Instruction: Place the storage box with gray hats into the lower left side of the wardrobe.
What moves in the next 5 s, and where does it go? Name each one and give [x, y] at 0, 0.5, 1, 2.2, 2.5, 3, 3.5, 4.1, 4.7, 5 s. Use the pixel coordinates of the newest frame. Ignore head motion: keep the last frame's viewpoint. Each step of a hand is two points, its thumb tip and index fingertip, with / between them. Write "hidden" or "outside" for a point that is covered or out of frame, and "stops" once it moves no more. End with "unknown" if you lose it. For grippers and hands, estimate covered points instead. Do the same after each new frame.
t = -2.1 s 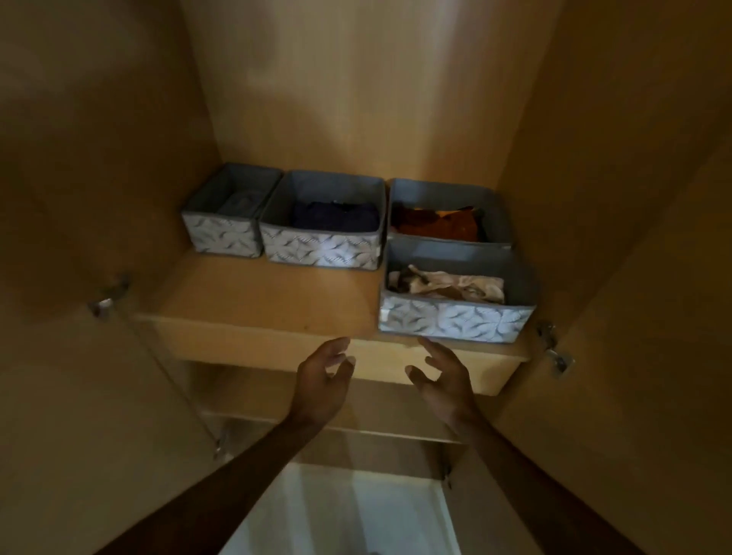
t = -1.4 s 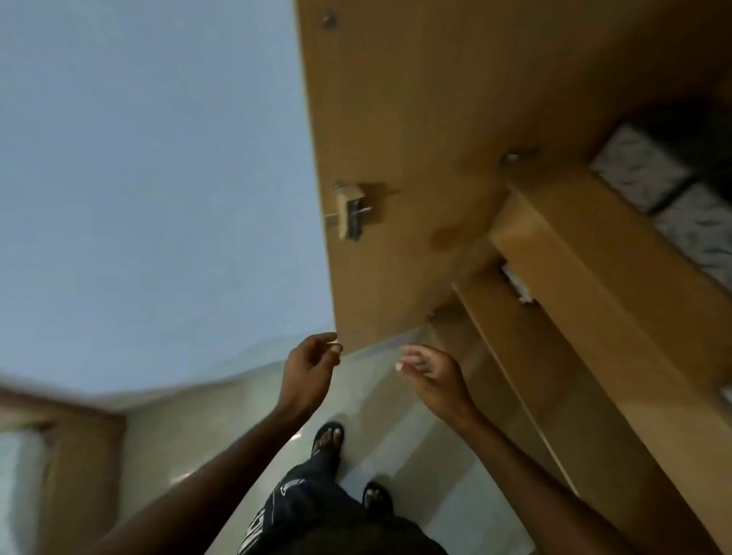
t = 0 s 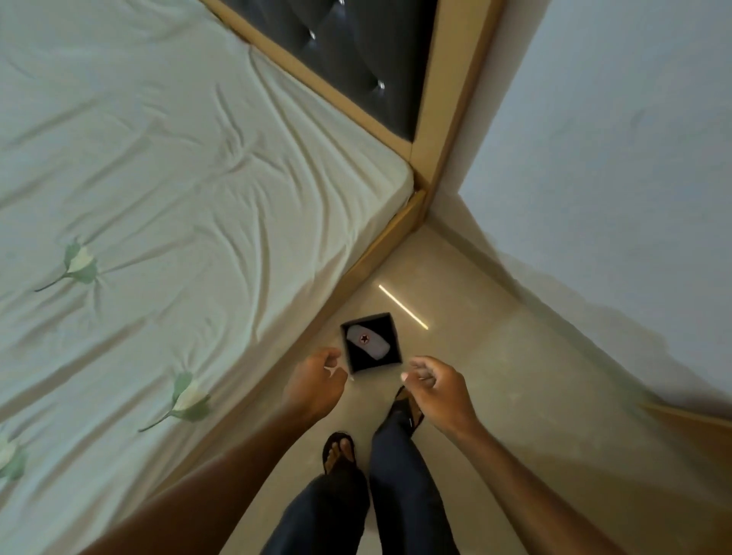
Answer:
small gray patterned storage box with star-logo hat: [371, 343] [371, 343] [372, 343] [673, 544] outside hidden hidden hidden hidden hidden
left hand: [343, 365]/[338, 350] [350, 347]/[344, 346] [354, 344]/[353, 337] [644, 478]/[626, 457] outside outside unknown
right hand: [404, 376]/[406, 361] [391, 367]/[395, 360] [387, 364]/[396, 362] outside outside unknown

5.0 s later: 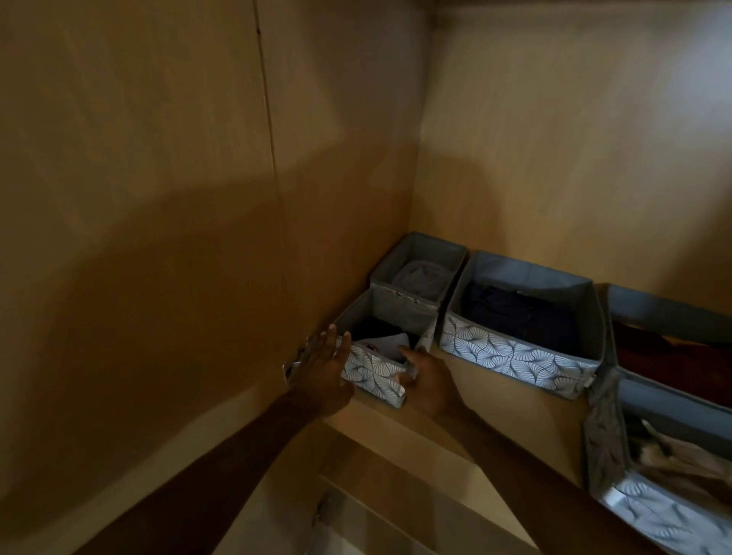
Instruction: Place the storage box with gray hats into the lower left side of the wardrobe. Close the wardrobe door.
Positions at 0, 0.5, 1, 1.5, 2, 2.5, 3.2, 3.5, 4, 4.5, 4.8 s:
left hand: [355, 381]/[346, 329] [355, 386]/[353, 332] [355, 385]/[350, 332] [354, 390]/[352, 334] [375, 492]/[378, 480] outside outside unknown
right hand: [396, 371]/[400, 343] [404, 370]/[395, 351] [389, 359]/[380, 362] [402, 394]/[397, 355] [439, 491]/[447, 457] outside outside unknown

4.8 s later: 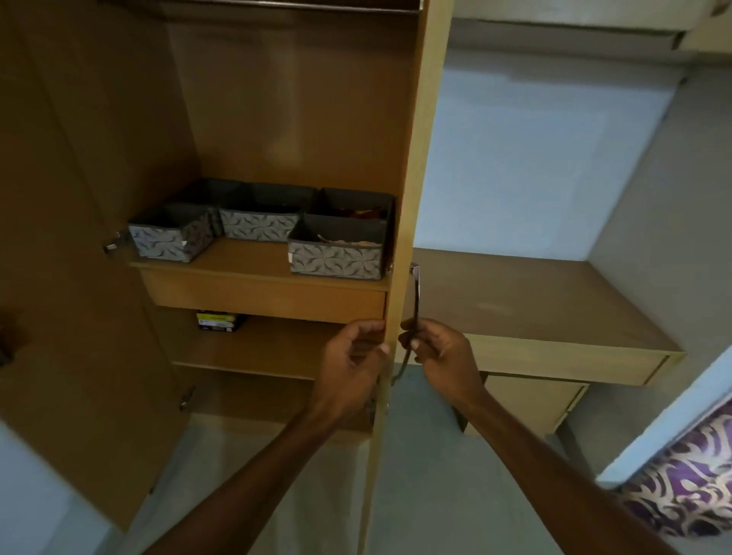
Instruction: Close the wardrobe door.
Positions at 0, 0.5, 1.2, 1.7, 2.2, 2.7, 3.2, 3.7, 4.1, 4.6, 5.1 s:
plain wooden wardrobe door with keyhole: [403, 246] [292, 193] [219, 140] [208, 116] [165, 98] [9, 159] stops
wooden wardrobe door with poster and latch: [63, 298] [63, 298] [63, 298] [63, 298] [63, 298] [63, 298] [63, 298] outside outside [5, 132] [98, 138]
left hand: [387, 343]/[388, 324] [249, 300]/[248, 280] [201, 222]/[227, 229] [215, 196]/[240, 202] [222, 196]/[241, 198] [188, 230]/[200, 234] outside outside outside [80, 244]/[87, 243] [167, 225]/[170, 228]
right hand: [412, 342]/[402, 327] [274, 303]/[267, 299] [236, 249]/[233, 248] [245, 224]/[243, 225] [247, 221]/[246, 220] [236, 247]/[240, 234] [54, 303]/[50, 293] outside outside [83, 217]/[82, 194] [176, 195]/[173, 176]

